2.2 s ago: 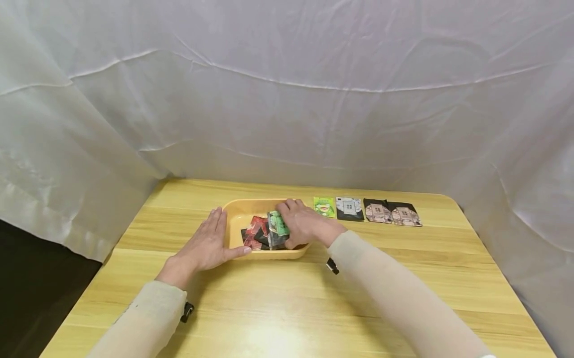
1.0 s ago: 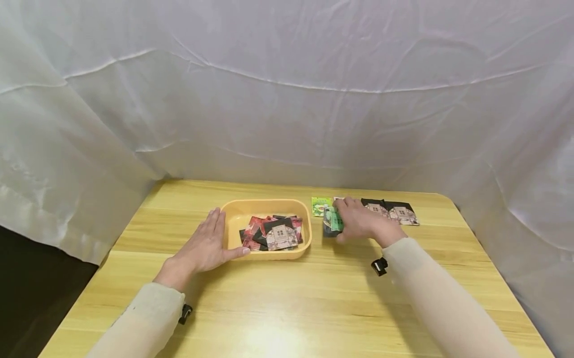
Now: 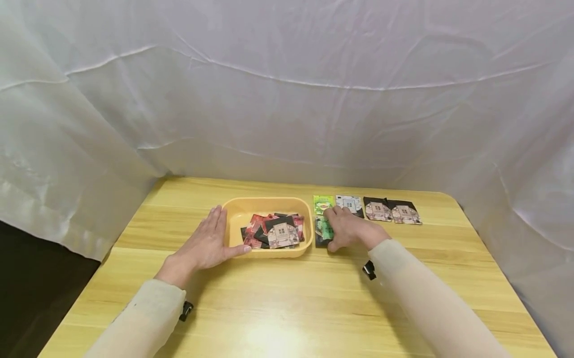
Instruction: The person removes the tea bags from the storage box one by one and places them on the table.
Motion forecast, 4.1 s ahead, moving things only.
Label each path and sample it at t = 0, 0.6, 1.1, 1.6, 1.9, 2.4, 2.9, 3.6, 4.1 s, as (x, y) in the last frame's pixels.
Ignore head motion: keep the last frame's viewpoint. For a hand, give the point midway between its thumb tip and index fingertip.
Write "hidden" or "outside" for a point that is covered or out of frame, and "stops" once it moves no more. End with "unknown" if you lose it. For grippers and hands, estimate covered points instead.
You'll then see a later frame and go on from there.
right hand: (327, 233) (327, 233) (327, 231) (315, 215) (294, 215) (280, 229) (279, 229) (279, 230) (282, 224)

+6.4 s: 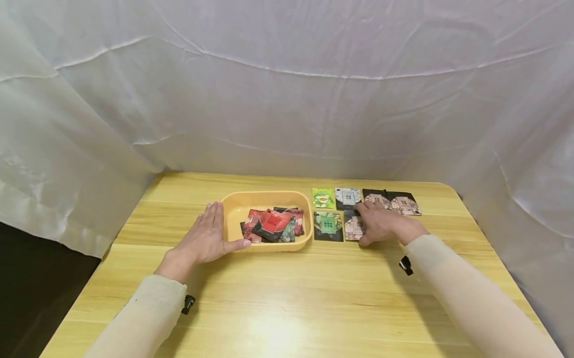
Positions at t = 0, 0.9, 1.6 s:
right hand: (359, 224) (358, 224) (334, 208)

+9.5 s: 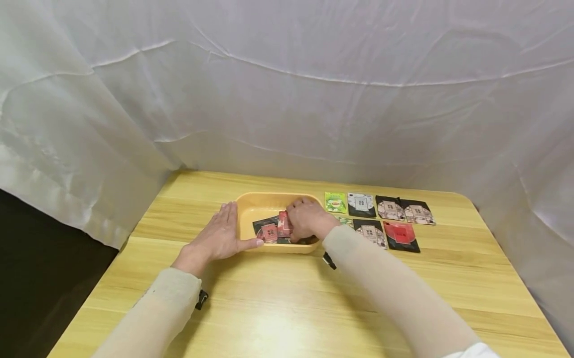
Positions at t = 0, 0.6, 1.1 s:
black and pinkish red tea bag: (284, 224) (284, 224) (293, 214)

